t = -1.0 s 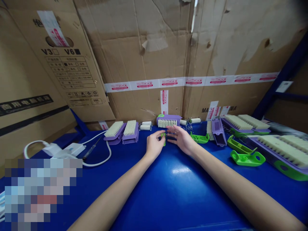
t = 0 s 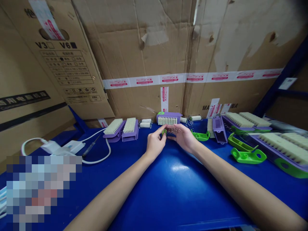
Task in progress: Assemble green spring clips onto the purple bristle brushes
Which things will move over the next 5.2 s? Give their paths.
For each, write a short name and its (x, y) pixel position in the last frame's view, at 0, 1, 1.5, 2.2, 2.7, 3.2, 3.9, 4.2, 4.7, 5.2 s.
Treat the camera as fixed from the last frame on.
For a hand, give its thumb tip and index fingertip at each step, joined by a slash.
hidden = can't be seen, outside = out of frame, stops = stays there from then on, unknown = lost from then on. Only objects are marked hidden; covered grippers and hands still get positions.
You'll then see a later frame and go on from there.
small green plastic clip: (164, 133) (164, 131) (162, 142) (164, 144) stops
metal coil spring: (173, 130) (177, 130) (174, 142) (176, 145) (174, 145) (172, 144) (171, 143) (171, 143) (173, 143) (174, 144)
left hand: (165, 134)/(166, 124) (166, 131)/(168, 123) (162, 143)/(166, 133) (164, 146)/(168, 135) (164, 147)/(168, 136) stops
right hand: (175, 125)/(169, 126) (179, 126)/(172, 125) (175, 137)/(167, 136) (176, 141)/(167, 138) (174, 140)/(169, 138) (171, 139)/(168, 139) stops

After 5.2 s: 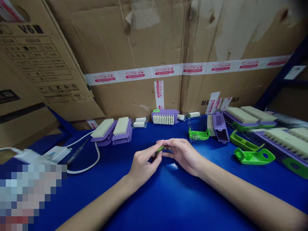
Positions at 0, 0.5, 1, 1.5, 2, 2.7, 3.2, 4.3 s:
right hand: (168, 142)/(166, 144) (167, 142)/(165, 144) (168, 142)/(165, 143) (169, 143)/(166, 143) (167, 143)/(165, 144) (166, 142)/(164, 144) (167, 143)/(164, 144) (166, 147)/(159, 141)

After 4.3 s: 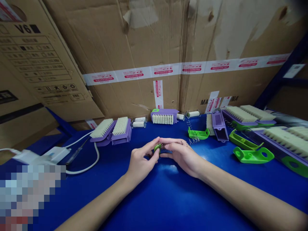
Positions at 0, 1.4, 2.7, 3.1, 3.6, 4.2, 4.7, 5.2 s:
small green plastic clip: (157, 148) (158, 148) (155, 138) (158, 133) (159, 138) stops
metal coil spring: (164, 147) (165, 147) (168, 138) (171, 131) (172, 133) (171, 134) (172, 136) (173, 133)
left hand: (158, 151)/(160, 137) (158, 151)/(160, 137) (158, 140)/(158, 133) (162, 134)/(163, 129) (161, 136)/(160, 131) (161, 138)/(160, 130) (160, 138)/(160, 128) (160, 136)/(161, 132)
right hand: (165, 146)/(158, 140) (167, 148)/(160, 140) (166, 138)/(163, 135) (164, 132)/(164, 127) (161, 135)/(162, 130) (160, 139)/(161, 133) (160, 139)/(160, 133) (161, 135)/(162, 131)

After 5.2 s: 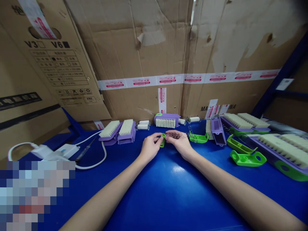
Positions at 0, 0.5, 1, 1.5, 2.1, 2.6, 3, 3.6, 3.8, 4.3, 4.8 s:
left hand: (163, 138)/(163, 135) (162, 135)/(162, 132) (165, 142)/(164, 132) (164, 139)/(163, 136) (163, 137)/(163, 134) (161, 136)/(157, 133) (163, 136)/(159, 130) (163, 138)/(161, 130) (164, 139)/(160, 129) (165, 142)/(162, 133) (165, 141)/(162, 132)
right hand: (165, 137)/(165, 133) (164, 139)/(165, 134) (163, 141)/(163, 136) (164, 140)/(164, 135) (165, 139)/(165, 134) (165, 140)/(164, 137) stops

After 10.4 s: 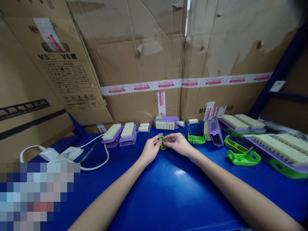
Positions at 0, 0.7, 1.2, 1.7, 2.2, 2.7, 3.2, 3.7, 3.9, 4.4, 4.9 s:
left hand: (162, 140)/(164, 134) (163, 144)/(164, 134) (164, 144)/(164, 134) (162, 144)/(163, 135) (162, 144)/(164, 136) (163, 144)/(164, 136) (162, 145)/(164, 135) (164, 145)/(165, 135) (163, 146)/(165, 135) (162, 146)/(166, 136) (164, 147)/(169, 138)

